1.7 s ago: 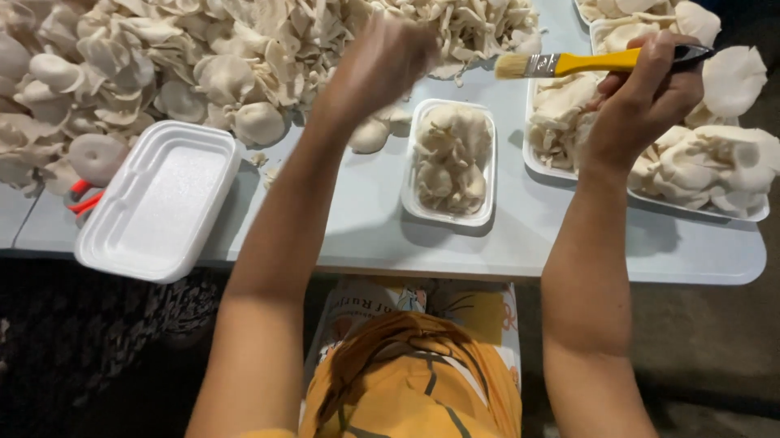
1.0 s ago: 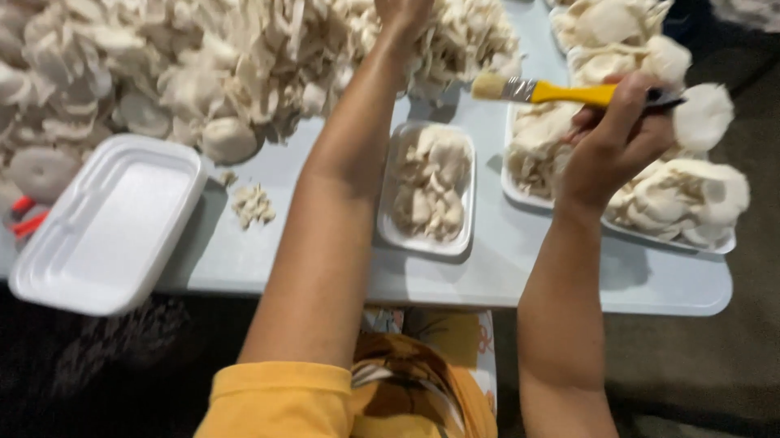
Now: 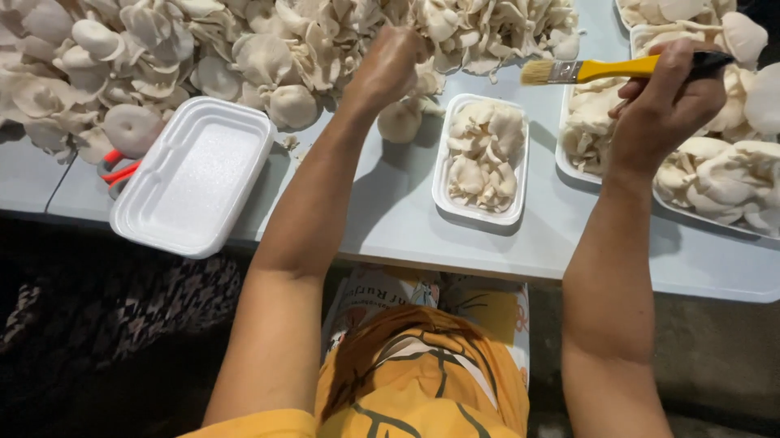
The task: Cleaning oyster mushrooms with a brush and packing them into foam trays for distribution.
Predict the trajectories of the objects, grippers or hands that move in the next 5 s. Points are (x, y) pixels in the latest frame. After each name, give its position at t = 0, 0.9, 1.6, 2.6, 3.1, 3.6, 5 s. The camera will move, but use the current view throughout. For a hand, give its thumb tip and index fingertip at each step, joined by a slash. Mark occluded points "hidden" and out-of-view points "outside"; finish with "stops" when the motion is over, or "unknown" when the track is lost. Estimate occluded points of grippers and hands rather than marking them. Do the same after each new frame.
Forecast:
yellow-handled brush: (617, 68) (619, 72) (619, 72) (616, 68) (618, 73) (622, 67) (536, 48)
left hand: (418, 54)/(417, 64) (463, 144)/(471, 145) (463, 312)/(472, 319) (430, 324)/(426, 325) (424, 346)/(450, 342) (406, 295)/(440, 278) (436, 106)/(412, 100)
right hand: (687, 41)/(653, 58) (685, 44)/(653, 57) (684, 46)/(650, 58) (685, 38)/(649, 55) (683, 46)/(646, 61) (687, 43)/(652, 57) (552, 45)/(559, 42)

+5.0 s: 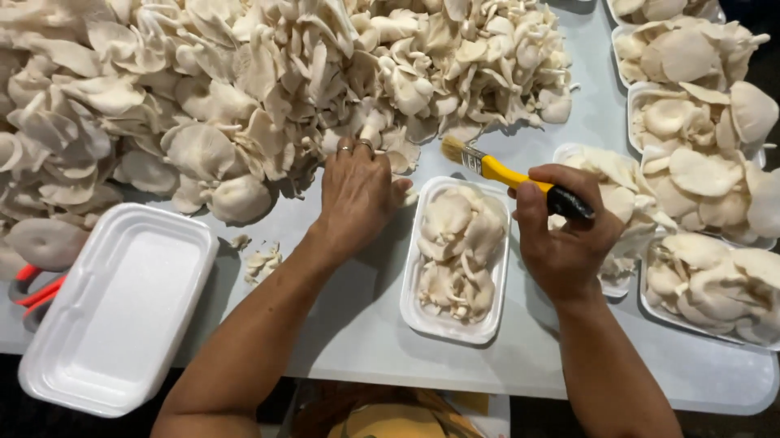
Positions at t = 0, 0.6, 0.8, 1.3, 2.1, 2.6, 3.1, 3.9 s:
yellow-handled brush: (512, 178) (511, 172) (497, 186) (493, 193) (476, 181) (549, 175) (561, 178) (562, 178)
round oyster mushroom cap: hidden hidden hidden hidden (384, 136) (396, 162) (421, 202) (461, 266)
left hand: (405, 189)/(378, 179) (397, 171)/(378, 171) (396, 170)/(379, 172) (397, 192)/(368, 183) (366, 142)/(389, 117) (384, 164)/(404, 138) (445, 275)/(483, 261) (465, 232)/(468, 222)
right hand: (530, 180)/(538, 172) (526, 208)/(536, 191) (514, 226)/(525, 205) (509, 223)/(520, 206) (515, 194)/(510, 175) (582, 196)/(582, 180) (595, 195)/(593, 182) (594, 194)/(593, 183)

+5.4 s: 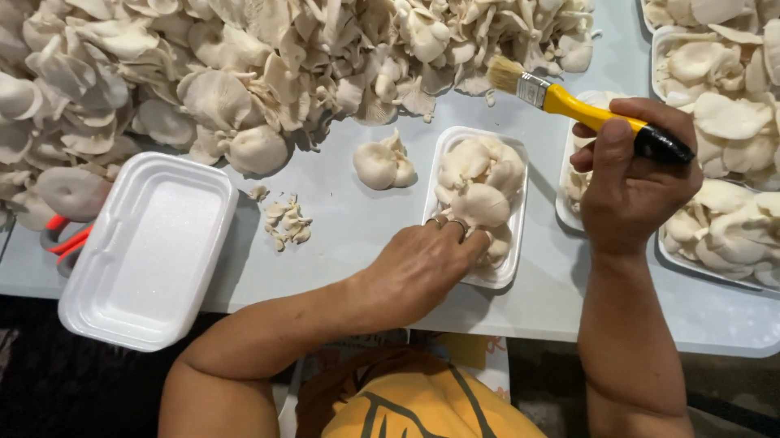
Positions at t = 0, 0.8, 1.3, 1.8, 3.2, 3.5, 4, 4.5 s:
yellow-handled brush: (585, 111) (587, 108) (595, 105) (584, 113) (622, 108) (624, 106) (625, 109) (616, 109)
small oyster mushroom cluster: (381, 163) (381, 163) (382, 166) (362, 175) stops
left hand: (442, 254)/(470, 250) (402, 165)/(412, 122) (366, 154)/(361, 149) (367, 113)/(367, 117) (507, 223)/(514, 213) (537, 200)/(528, 211) (520, 206)/(517, 205) (537, 225)/(515, 219)
right hand: (619, 119)/(619, 109) (617, 118)/(615, 109) (623, 117)/(622, 105) (614, 117)/(612, 108) (658, 115)/(655, 108) (658, 117)/(652, 107) (658, 119)/(655, 108) (652, 119)/(648, 107)

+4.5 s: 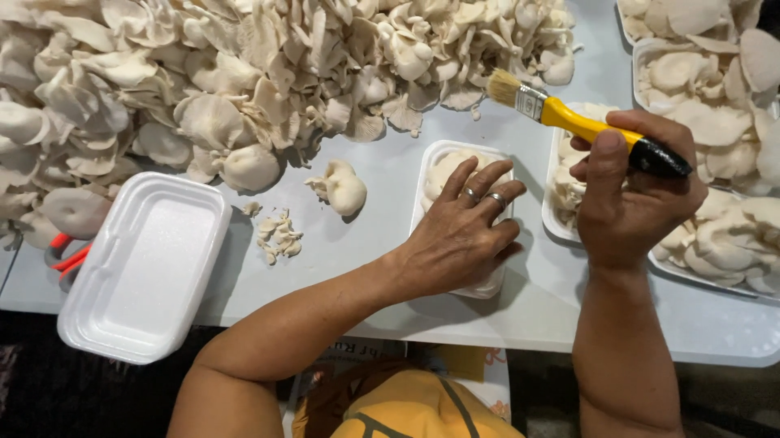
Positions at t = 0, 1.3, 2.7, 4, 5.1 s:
yellow-handled brush: (583, 123) (555, 124) (565, 125) (570, 123) (553, 129)
left hand: (519, 236)/(498, 230) (420, 45)/(417, 65) (381, 24)/(398, 49) (455, 241)/(468, 237) (465, 250)/(481, 240)
right hand: (614, 132)/(614, 120) (574, 130)/(580, 119) (581, 128)/(586, 116) (587, 124)/(595, 113) (570, 136)/(580, 123)

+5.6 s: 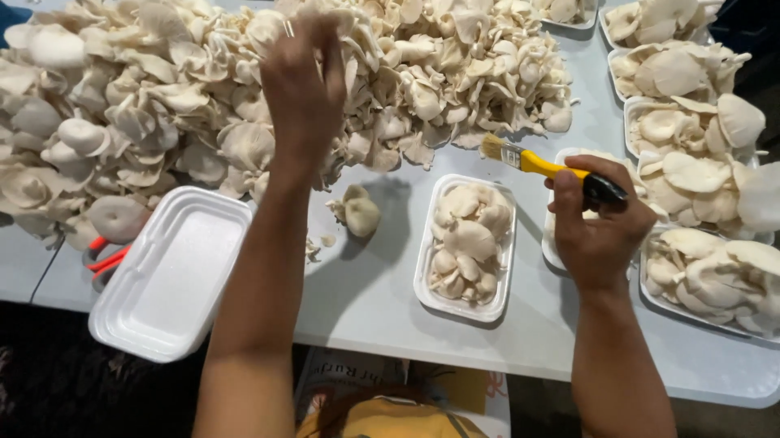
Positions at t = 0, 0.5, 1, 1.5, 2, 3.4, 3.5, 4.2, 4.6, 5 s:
yellow-handled brush: (550, 169) (552, 166) (545, 170) (534, 169) (542, 166) (534, 169) (532, 168) (537, 163) (535, 169) (525, 175)
small oyster mushroom piece: hidden hidden (377, 111) (424, 152) (414, 151) hidden hidden (422, 145) (431, 153) (442, 162)
left hand: (334, 38)/(338, 38) (348, 44)/(343, 42) (369, 110)/(377, 106) (421, 160)/(427, 140) (403, 151)/(411, 136) (406, 155)/(417, 121) (412, 154)/(419, 117) (416, 148)/(413, 153) (425, 165)/(431, 163) (429, 164)/(438, 166)
right hand: (564, 172)/(570, 164) (568, 166)/(574, 159) (557, 171)/(565, 162) (548, 172)/(557, 161) (559, 171)/(568, 162) (550, 175)/(560, 161) (547, 176)/(555, 163) (549, 173)/(558, 158) (544, 172)/(554, 162) (532, 177)/(541, 167)

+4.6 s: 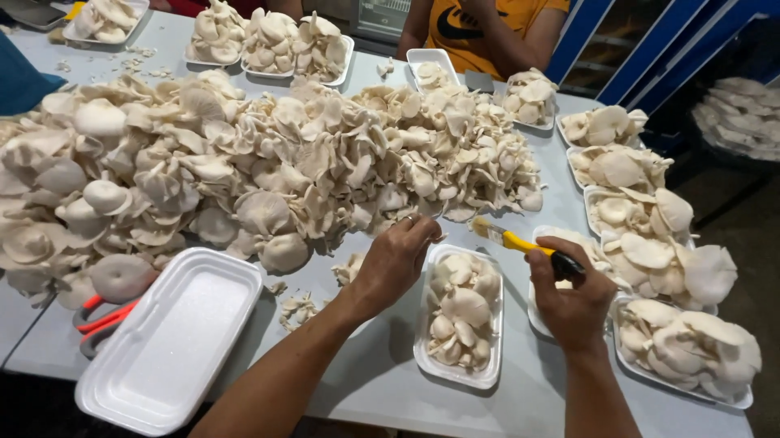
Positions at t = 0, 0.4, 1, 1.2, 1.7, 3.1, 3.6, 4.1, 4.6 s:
yellow-handled brush: (526, 247) (517, 252) (532, 250) (536, 249) (535, 248) (545, 240) (541, 241) (549, 247) (553, 245)
small oyster mushroom piece: (434, 229) (444, 237) (457, 248) hidden hidden hidden hidden hidden hidden
left hand: (429, 239)/(436, 238) (434, 239)/(442, 241) (446, 253)/(459, 244) (458, 268)/(473, 259) (465, 275)/(478, 274) (459, 336)/(471, 317) (72, 300)/(79, 285) unknown
right hand: (534, 250)/(542, 242) (524, 253)/(531, 245) (542, 250)/(548, 246) (547, 249)/(552, 245) (548, 250)/(553, 245) (559, 238)/(563, 234) (556, 240)/(558, 234) (562, 247)/(565, 238) (565, 244)/(570, 234)

